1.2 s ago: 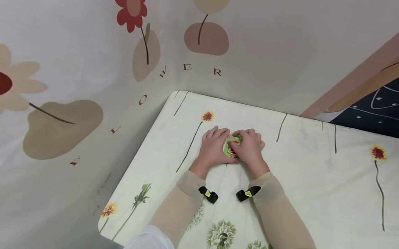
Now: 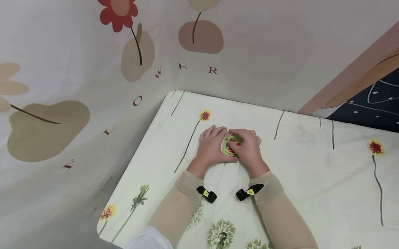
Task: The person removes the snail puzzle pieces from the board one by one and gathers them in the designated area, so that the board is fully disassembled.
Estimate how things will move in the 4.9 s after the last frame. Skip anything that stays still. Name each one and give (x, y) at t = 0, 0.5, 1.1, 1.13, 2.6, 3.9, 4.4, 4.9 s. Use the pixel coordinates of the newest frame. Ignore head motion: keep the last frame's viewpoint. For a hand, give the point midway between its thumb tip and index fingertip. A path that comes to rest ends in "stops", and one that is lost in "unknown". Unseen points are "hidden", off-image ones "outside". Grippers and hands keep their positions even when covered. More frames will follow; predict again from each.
pink and green corner puzzle piece: (231, 137) (241, 138) (260, 142) (260, 142) hidden hidden hidden hidden
right hand: (223, 136) (234, 138) (254, 142) (255, 142) (237, 138) (232, 137) stops

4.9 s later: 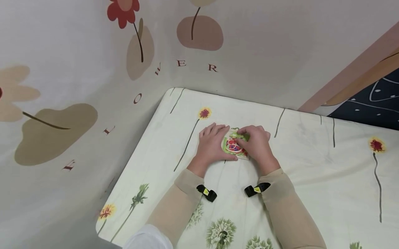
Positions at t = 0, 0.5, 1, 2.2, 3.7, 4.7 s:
green edge puzzle piece: (238, 136) (238, 136) (242, 136) (258, 139) (276, 141) (275, 142)
right hand: (231, 136) (231, 137) (238, 137) (256, 141) (274, 143) (273, 143)

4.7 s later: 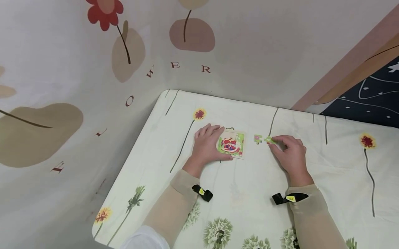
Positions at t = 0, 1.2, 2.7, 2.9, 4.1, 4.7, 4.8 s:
right hand: (267, 142) (265, 137) (235, 137) (235, 137) (233, 135) stops

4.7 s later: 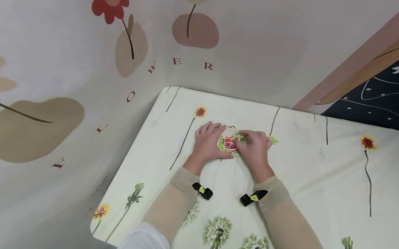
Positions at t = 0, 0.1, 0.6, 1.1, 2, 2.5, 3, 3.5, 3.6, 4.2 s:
green corner puzzle piece: (241, 136) (241, 137) (244, 137) (250, 137) (259, 138) (264, 139) (269, 139) (273, 140) (274, 140) (281, 142)
right hand: (232, 136) (232, 136) (237, 137) (242, 137) (251, 138) (257, 138) (263, 139) (268, 140) (270, 140) (274, 141)

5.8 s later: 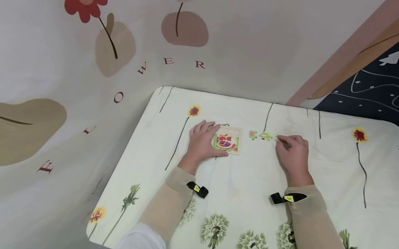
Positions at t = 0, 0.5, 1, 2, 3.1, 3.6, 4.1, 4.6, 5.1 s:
right hand: (275, 139) (275, 139) (276, 138) (238, 138) (214, 137) stops

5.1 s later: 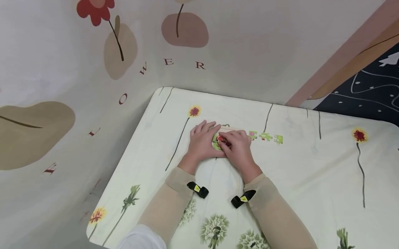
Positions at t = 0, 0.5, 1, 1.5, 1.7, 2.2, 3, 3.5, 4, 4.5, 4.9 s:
red and green puzzle piece: (220, 139) (221, 139) (224, 139) (226, 139) (228, 139) (233, 139) (245, 142) (251, 142) (253, 143) stops
right hand: (214, 138) (216, 139) (219, 139) (222, 139) (223, 139) (226, 139) (240, 141) (246, 141) (250, 144) stops

